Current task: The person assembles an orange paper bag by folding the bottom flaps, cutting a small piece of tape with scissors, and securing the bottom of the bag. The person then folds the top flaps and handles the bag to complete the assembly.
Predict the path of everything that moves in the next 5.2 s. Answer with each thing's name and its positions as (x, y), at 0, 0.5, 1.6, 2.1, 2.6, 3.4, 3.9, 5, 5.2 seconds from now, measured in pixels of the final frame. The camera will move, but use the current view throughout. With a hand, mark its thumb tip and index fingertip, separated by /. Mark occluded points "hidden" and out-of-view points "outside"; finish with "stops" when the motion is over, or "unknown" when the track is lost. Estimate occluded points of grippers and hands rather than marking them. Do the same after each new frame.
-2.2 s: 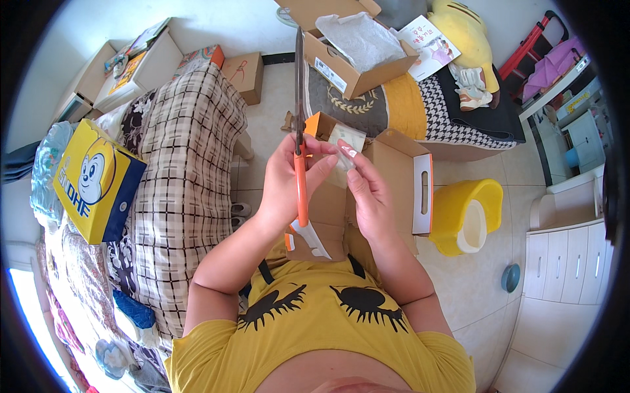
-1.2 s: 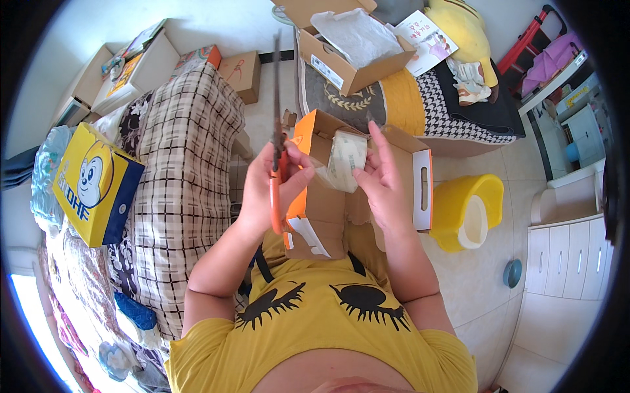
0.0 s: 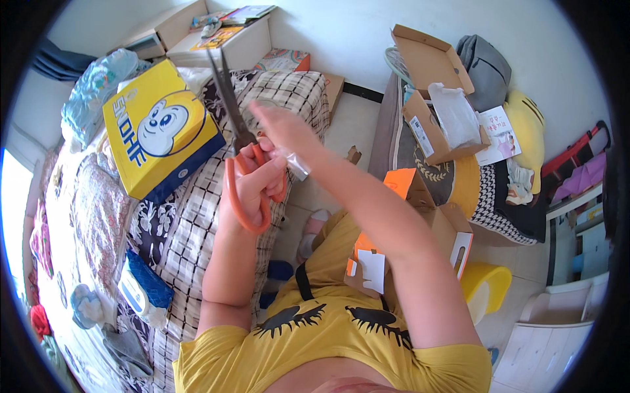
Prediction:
orange-handled scissors: (243, 140) (372, 168) (407, 191) (410, 192) (410, 191) (415, 183) stops
roll of clear tape: (326, 135) (270, 118) stops
small piece of clear tape: (434, 180) (406, 166) (447, 209) (449, 196) (453, 196) (465, 185) (465, 189) hidden hidden
strip of clear tape: (296, 166) (386, 206) (410, 229) (413, 225) (419, 231) (419, 222) (422, 214) (436, 212) (436, 210)
left hand: (286, 157)/(276, 147) (377, 201)/(371, 186) (405, 227)/(404, 207) (412, 231)/(410, 209) (412, 233)/(410, 212) (411, 217)/(409, 199) (413, 213)/(412, 195) (415, 212)/(418, 200) (414, 214)/(418, 200)
right hand: (270, 130)/(261, 102) (397, 201)/(399, 173) (417, 227)/(431, 205) (419, 229)/(436, 196) (430, 227)/(444, 193) (429, 219)/(463, 189) (433, 217)/(463, 192) (428, 219)/(470, 197) (427, 220)/(470, 199)

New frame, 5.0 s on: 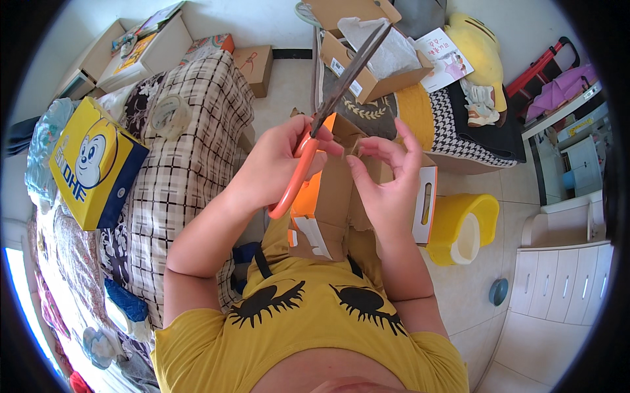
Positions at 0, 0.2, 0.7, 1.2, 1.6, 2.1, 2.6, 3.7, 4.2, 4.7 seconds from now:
orange-handled scissors: (318, 123) (317, 124) (315, 129) (314, 129) (287, 124) (333, 211) (334, 208) (333, 204) (335, 196) (334, 197)
small piece of clear tape: hidden hidden hidden hidden hidden (413, 117) (416, 112) (408, 112) stops
strip of clear tape: (351, 150) (350, 147) (346, 146) (345, 145) (359, 148) (399, 137) (399, 131) (391, 131) (382, 137) (388, 138)
left hand: (321, 157)/(325, 142) (320, 160)/(325, 143) (322, 169)/(331, 153) (325, 165)/(333, 149) (301, 154)/(310, 137) (323, 250)/(345, 246) (315, 251)/(343, 252) (313, 245)/(343, 249) (313, 241)/(346, 245) (312, 240)/(343, 242)
right hand: (347, 162)/(393, 121) (346, 163)/(391, 123) (351, 152)/(383, 122) (347, 157)/(376, 124) (361, 154)/(394, 121) (407, 140)/(413, 122) (407, 137)/(415, 120) (400, 141)/(409, 120) (382, 152)/(401, 122) (383, 152)/(403, 121)

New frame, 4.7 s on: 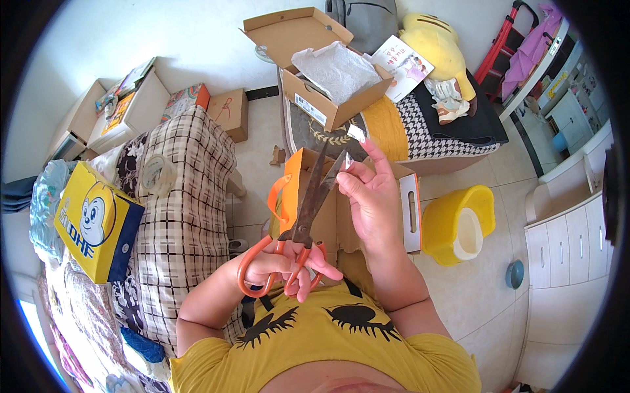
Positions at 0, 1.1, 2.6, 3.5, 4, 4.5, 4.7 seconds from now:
orange-handled scissors: (301, 228) (175, 183) (149, 251) stops
small piece of clear tape: (356, 133) (369, 140) (352, 187) (314, 181) (306, 188) (297, 196) hidden
strip of clear tape: (346, 162) (352, 176) (315, 231) hidden hidden hidden (347, 240)
left hand: (294, 269)/(323, 266) (186, 178)/(185, 180) (308, 235)/(305, 228) (342, 252)/(348, 239) (302, 209)/(303, 189) (292, 201)/(291, 196) (329, 214)/(330, 208)
right hand: (342, 177)/(360, 142) (353, 182)/(368, 145) (314, 237)/(346, 179) (320, 220)/(320, 187) (317, 235)/(317, 203) (331, 220)/(331, 185) (319, 221)/(314, 199)

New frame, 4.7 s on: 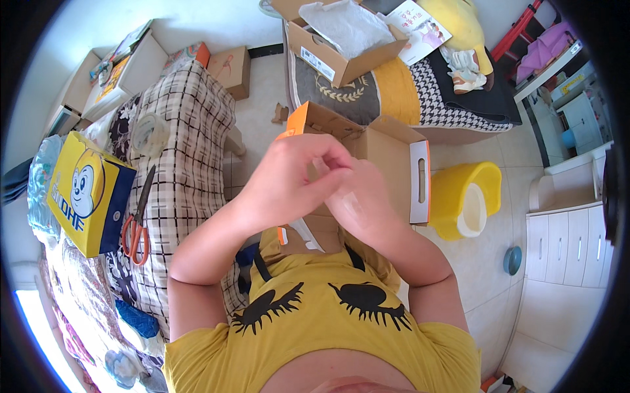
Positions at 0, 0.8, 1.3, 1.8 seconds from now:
left hand: (335, 174)/(337, 167) (329, 155)/(329, 130) (315, 194)/(317, 167) (316, 187)/(313, 169)
right hand: (323, 182)/(318, 157) (323, 186)/(308, 167) (345, 177)/(334, 143) (327, 186)/(335, 143)

